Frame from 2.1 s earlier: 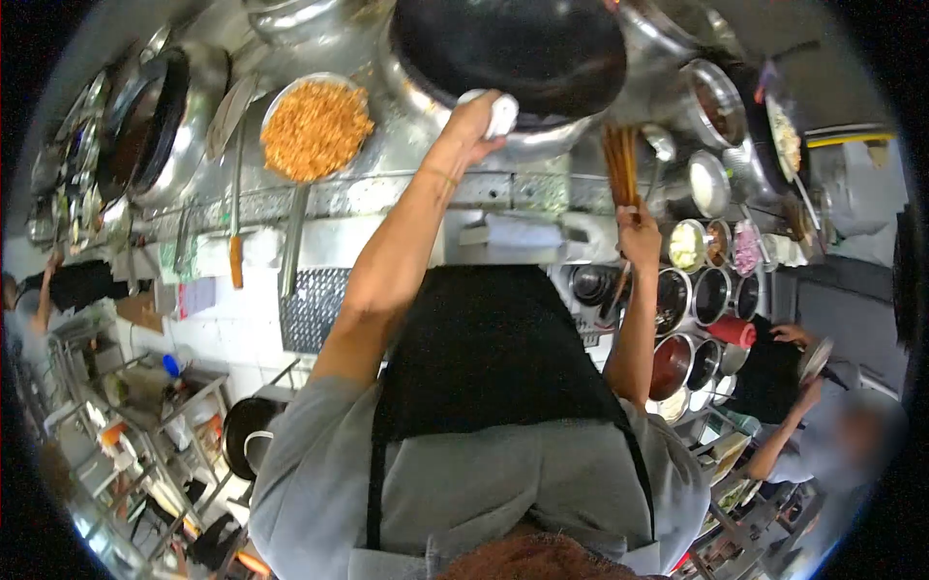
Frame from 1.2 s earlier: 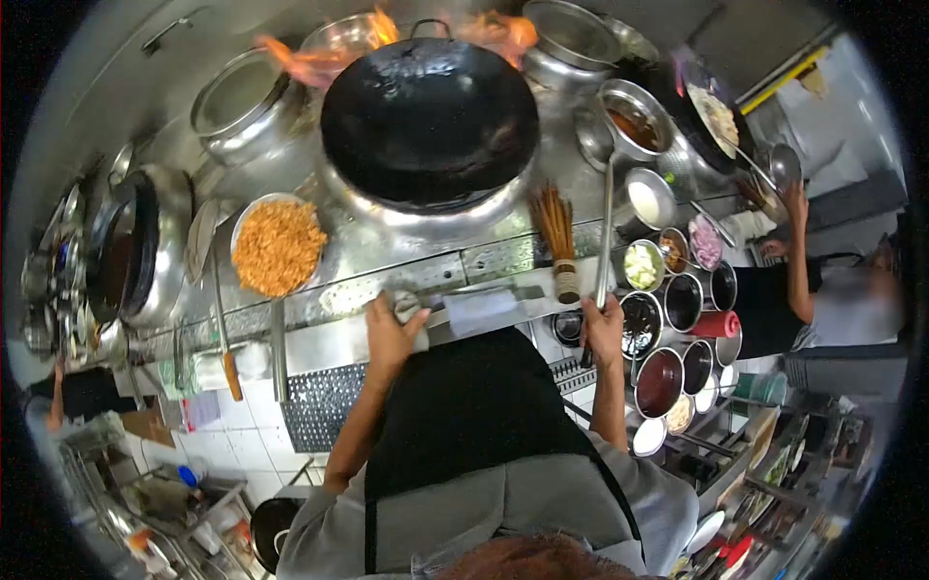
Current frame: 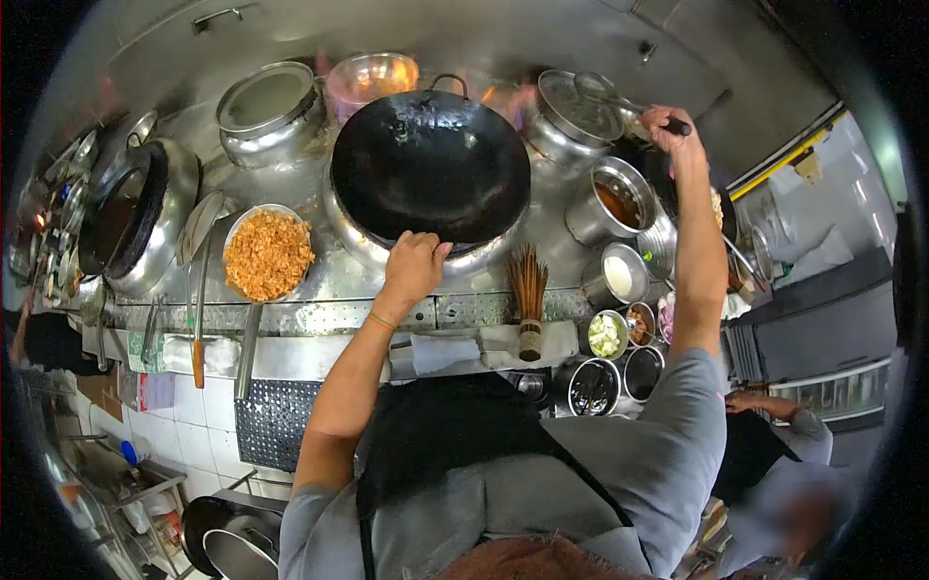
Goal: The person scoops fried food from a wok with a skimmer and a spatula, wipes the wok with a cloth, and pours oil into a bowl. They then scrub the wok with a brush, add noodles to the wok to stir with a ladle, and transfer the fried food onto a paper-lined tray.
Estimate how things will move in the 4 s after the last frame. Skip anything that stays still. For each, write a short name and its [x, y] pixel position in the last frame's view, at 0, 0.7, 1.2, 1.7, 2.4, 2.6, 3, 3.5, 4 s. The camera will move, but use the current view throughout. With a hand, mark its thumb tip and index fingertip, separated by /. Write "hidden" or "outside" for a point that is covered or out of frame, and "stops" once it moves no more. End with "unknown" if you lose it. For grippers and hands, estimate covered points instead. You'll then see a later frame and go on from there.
black wok: [430, 168] [431, 171] [433, 171] [433, 170] [433, 167] [432, 168] [433, 166] [435, 173] [452, 177]
long steel ladle: [627, 104] [526, 183] [591, 112] [613, 102] [531, 188] [526, 210] [555, 293] [553, 363] [544, 384]
left hand: [448, 246]/[435, 255] [445, 248]/[431, 256] [440, 245]/[428, 257] [441, 244]/[429, 255] [446, 251]/[434, 252] [442, 258]/[434, 247] [440, 252]/[430, 250] [440, 241]/[424, 240] [452, 262]/[449, 237]
right hand: [653, 106]/[658, 110] [577, 225]/[566, 225] [590, 138]/[594, 138] [633, 106]/[636, 110] [550, 256]/[557, 234] [520, 301]/[538, 271] [520, 374]/[542, 355] [532, 423]/[546, 416] [542, 569]/[547, 567]

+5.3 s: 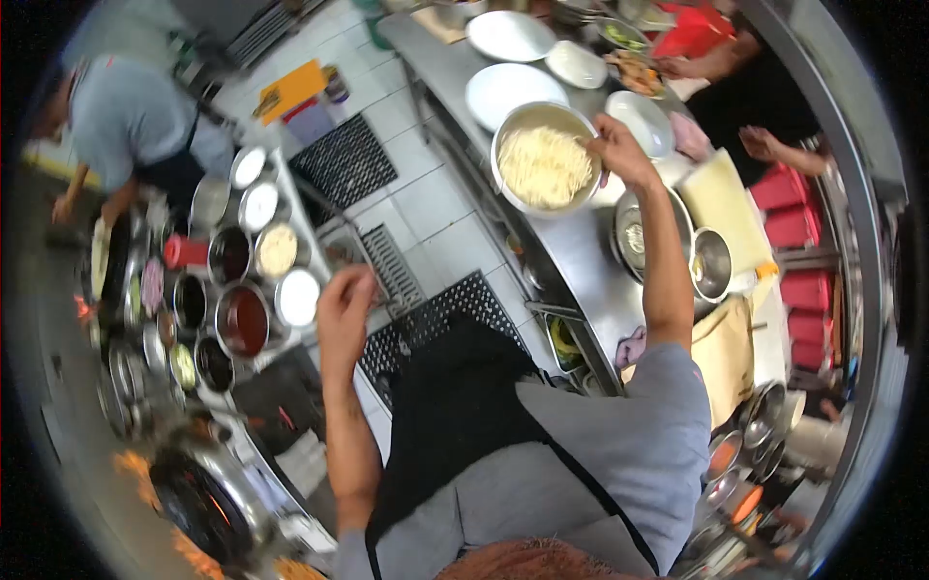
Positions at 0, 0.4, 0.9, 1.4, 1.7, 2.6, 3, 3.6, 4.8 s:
steel mixing bowl: [546, 158] [346, 328] [170, 522] [190, 555] [184, 540] [194, 441] [431, 332] [667, 334] [564, 338]
pale yellow noodles: [544, 164] [381, 304] [185, 477] [181, 521] [204, 503] stops
left hand: [363, 279]/[366, 273] [322, 334]/[320, 340] [170, 518]/[174, 516] [198, 554]/[192, 553] [197, 544]/[193, 544] [217, 448]/[216, 444] [311, 397]/[314, 396] [366, 370]/[364, 366] [319, 424]/[321, 422]
right hand: [583, 143]/[586, 145] [353, 261]/[352, 255] [174, 496]/[174, 507] [159, 541]/[153, 539] [178, 507]/[167, 502] [239, 426]/[235, 403] [481, 322]/[483, 307] [642, 346]/[643, 337] [549, 296]/[561, 283]

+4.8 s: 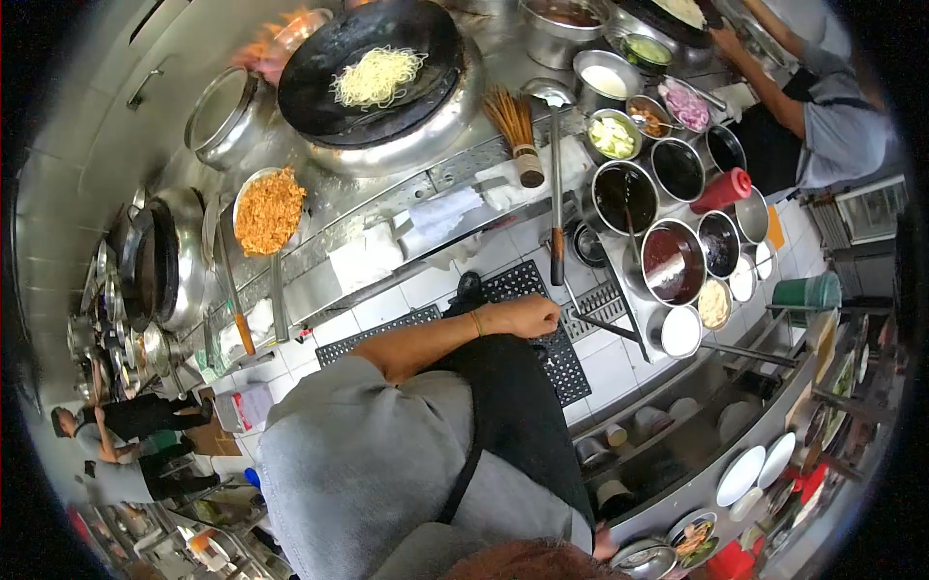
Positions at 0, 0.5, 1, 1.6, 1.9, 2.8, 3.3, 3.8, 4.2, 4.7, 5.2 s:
long steel ladle: [556, 174] [551, 154] [670, 225] [663, 244] [689, 225] [394, 74] outside outside outside [290, 56] [274, 248]
steel mixing bowl: [643, 560] outside stops
left hand: [554, 329]/[550, 325] [502, 288]/[500, 284] [381, 110]/[377, 111] [380, 104]/[373, 109] [351, 126]/[346, 112] [242, 265]/[245, 259] [260, 382]/[260, 379] [308, 437]/[306, 434] [296, 417]/[296, 414] [288, 306]/[294, 306] [303, 293]/[304, 289]
right hand: [631, 520]/[630, 520] [541, 204]/[561, 196] [632, 267]/[633, 261] [638, 273]/[638, 267] [661, 271]/[655, 275] [455, 130]/[452, 102] outside outside outside [337, 71]/[344, 78] [322, 246]/[331, 252]

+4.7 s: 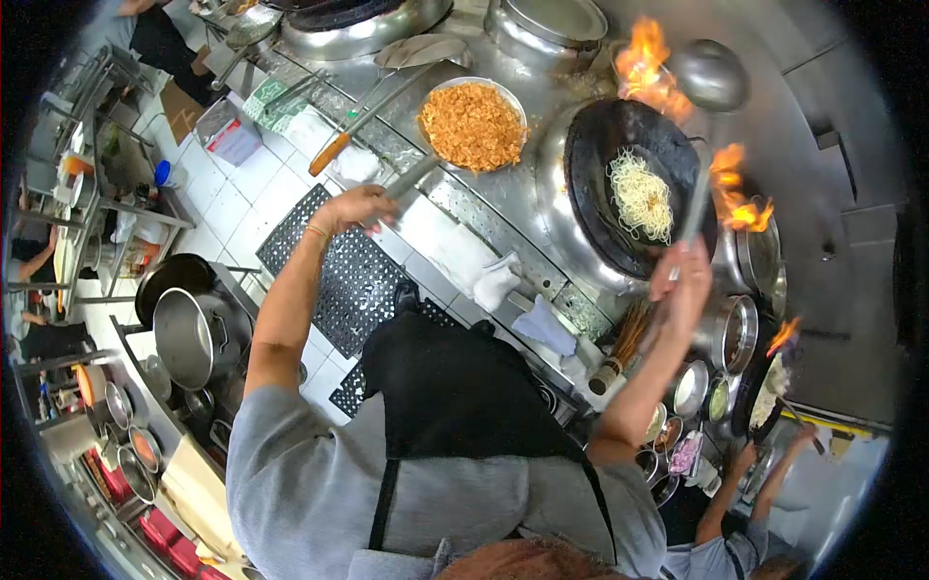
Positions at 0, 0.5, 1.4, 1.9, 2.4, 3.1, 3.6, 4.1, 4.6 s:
long steel ladle: [700, 188] [481, 196] [504, 180] [517, 190] [554, 177] [542, 119] [248, 269] [179, 474] [187, 494]
perforated steel skimmer: [453, 141] [456, 141] [457, 141] [462, 140] [472, 137] [425, 184] [192, 420] [216, 555] [210, 549]
golden fried food: [472, 126] [455, 126] [464, 120] [466, 120] [468, 124] [415, 184] [169, 431] [204, 553] [196, 539]
left hand: [395, 204]/[394, 206] [418, 218]/[420, 215] [420, 218]/[421, 215] [426, 209]/[432, 212] [460, 202]/[449, 208] [441, 283]/[431, 297] [286, 499]/[279, 487] [260, 551]/[261, 553] [251, 543]/[252, 544]
right hand: [685, 242]/[677, 244] [492, 245]/[487, 253] [512, 221]/[503, 231] [529, 249]/[522, 252] [548, 251]/[555, 231] [551, 180]/[536, 166] [323, 340]/[313, 287] [214, 469]/[194, 463] [210, 480]/[192, 480]

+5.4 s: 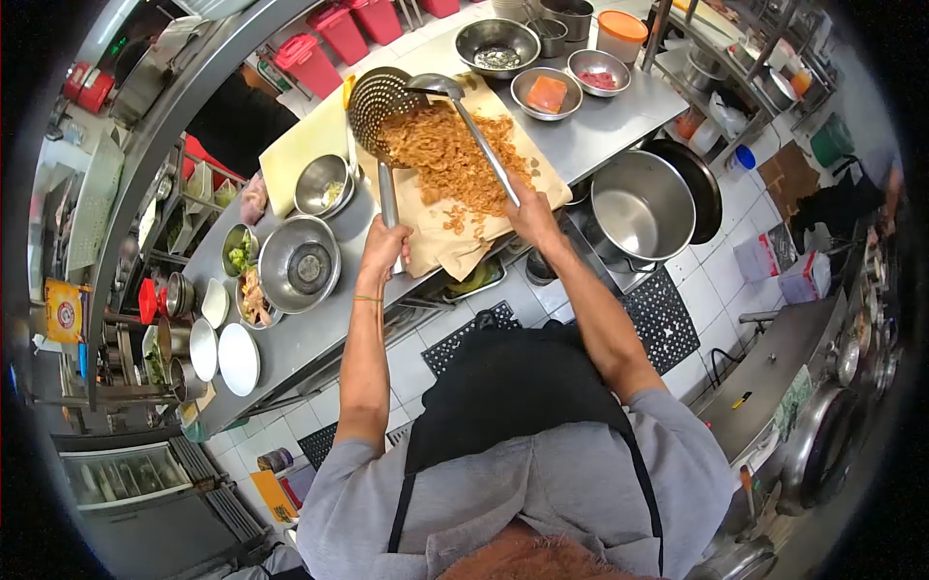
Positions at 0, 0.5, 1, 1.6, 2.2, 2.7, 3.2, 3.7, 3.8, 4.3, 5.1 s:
long steel ladle: [486, 152] [467, 165] [480, 160] [478, 152] [495, 146] [465, 160] [451, 150] [454, 150] [463, 137] [493, 172] [512, 216]
perforated steel skimmer: [386, 133] [367, 119] [352, 108] [334, 117] [334, 134] [352, 217] [378, 246] [393, 237] [393, 236] [376, 239] [352, 239]
golden fried food: [453, 154] [455, 163] [441, 168] [438, 164] [446, 160] [456, 155] [445, 152] [462, 145] [451, 143] [458, 156] [451, 158]
left hand: [409, 229]/[401, 224] [384, 211]/[378, 203] [370, 201]/[363, 189] [365, 210]/[360, 198] [364, 226]/[361, 222] [375, 332]/[378, 322] [406, 356]/[407, 348] [414, 344]/[415, 337] [414, 345]/[415, 337] [403, 345]/[403, 336] [383, 345]/[383, 337]
right hand: [513, 202]/[509, 171] [512, 216]/[502, 182] [531, 232]/[523, 195] [525, 213]/[515, 178] [521, 202]/[517, 169] [496, 202]/[488, 176] [485, 201]/[473, 186] [483, 191]/[473, 179] [485, 183]/[477, 177] [529, 230]/[522, 202] [552, 284]/[546, 253]

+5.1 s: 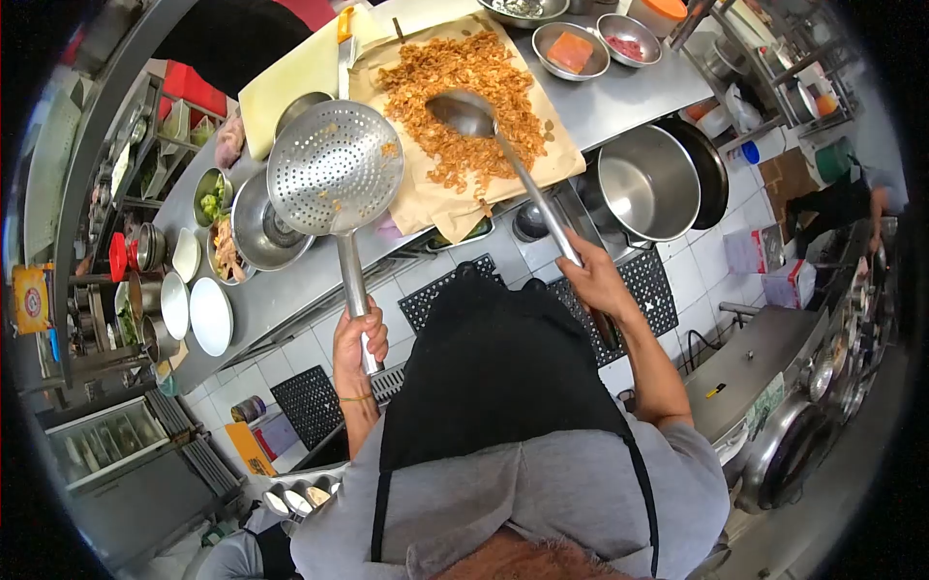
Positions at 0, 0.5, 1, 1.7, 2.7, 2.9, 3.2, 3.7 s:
long steel ladle: [525, 181] [555, 185] [563, 169] [588, 216] [464, 168] [490, 150] [521, 151] [565, 205]
perforated steel skimmer: [340, 193] [348, 197] [362, 195] [375, 253] [367, 288] [365, 289] [380, 285] [425, 285]
golden fried food: [464, 109] [462, 111] [471, 113] [467, 116] [448, 137] [439, 135] [436, 132] [460, 127]
left hand: [370, 316]/[370, 305] [378, 319]/[377, 308] [389, 319]/[389, 307] [419, 385]/[417, 372] [386, 402]/[387, 390] [385, 406]/[385, 393] [391, 404]/[392, 391] [412, 411]/[413, 397]
right hand: [561, 263]/[557, 227] [580, 282]/[585, 244] [585, 242]/[586, 211] [617, 299]/[611, 268] [487, 221]/[483, 204] [497, 210]/[493, 191] [525, 208]/[522, 188] [558, 279]/[567, 244]

